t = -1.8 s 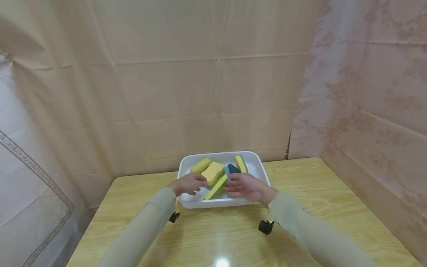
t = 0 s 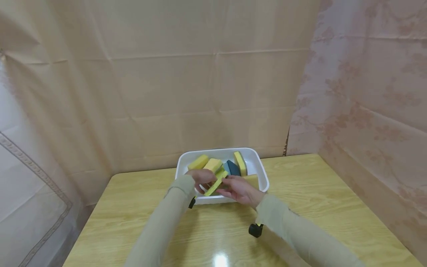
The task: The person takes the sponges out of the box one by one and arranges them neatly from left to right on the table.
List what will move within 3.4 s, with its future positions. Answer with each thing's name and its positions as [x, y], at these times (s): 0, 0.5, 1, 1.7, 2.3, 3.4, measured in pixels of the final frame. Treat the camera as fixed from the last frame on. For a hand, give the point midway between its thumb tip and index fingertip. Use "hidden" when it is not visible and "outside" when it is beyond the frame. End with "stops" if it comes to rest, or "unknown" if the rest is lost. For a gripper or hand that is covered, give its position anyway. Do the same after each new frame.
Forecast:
thin pale yellow sponge: [216, 184] [216, 183] [217, 182] [217, 181] [212, 178] [197, 188]
left hand: [218, 183] [218, 183] [219, 181] [215, 177] [208, 171] [191, 180]
right hand: [222, 179] [221, 180] [221, 179] [223, 177] [225, 173] [210, 180]

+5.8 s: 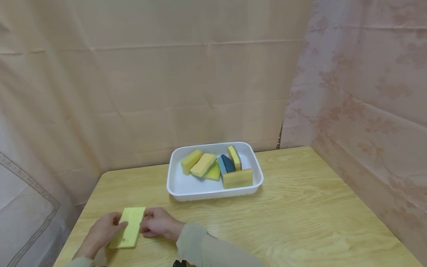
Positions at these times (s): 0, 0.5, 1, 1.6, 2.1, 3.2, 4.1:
thin pale yellow sponge: [129, 227] [132, 226] [139, 227] [133, 231] stops
left hand: [126, 221] [129, 222] [132, 220] [151, 192] [179, 168] [190, 168] [192, 170]
right hand: [142, 219] [139, 224] [148, 218] [157, 194] [190, 160] [208, 152] [206, 160]

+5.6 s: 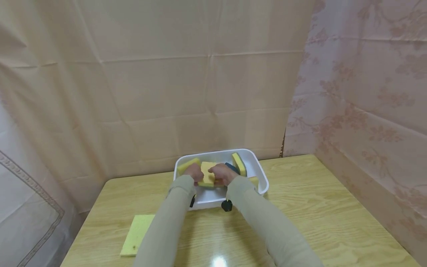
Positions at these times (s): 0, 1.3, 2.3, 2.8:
thick orange-yellow contoured sponge: [208, 173] [210, 171] [209, 163] [210, 156]
left hand: [200, 178] [202, 176] [204, 166] [206, 159]
right hand: [211, 171] [216, 166] [217, 156] [219, 149]

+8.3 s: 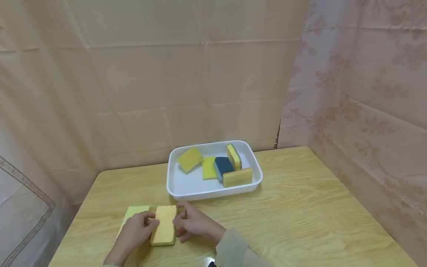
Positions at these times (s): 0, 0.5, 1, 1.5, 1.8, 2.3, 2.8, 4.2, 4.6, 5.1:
left hand: [158, 218] [159, 220] [159, 220] [158, 219] [157, 219] [162, 209] [171, 195] [182, 169] [185, 165] [184, 160]
right hand: [175, 214] [174, 216] [173, 219] [173, 219] [173, 218] [175, 216] [183, 196] [197, 166] [195, 162] [197, 161]

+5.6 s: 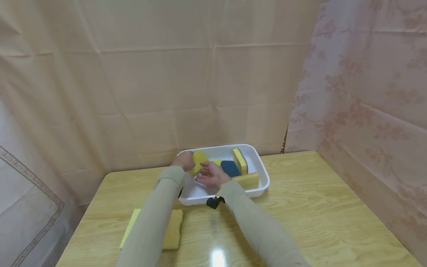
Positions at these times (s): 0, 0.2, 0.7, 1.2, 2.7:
mustard yellow rectangular sponge: [198, 162] [198, 161] [198, 160] [197, 159] [201, 149]
left hand: [193, 162] [193, 161] [193, 159] [191, 157] [193, 150]
right hand: [202, 168] [200, 166] [200, 164] [201, 165] [210, 148]

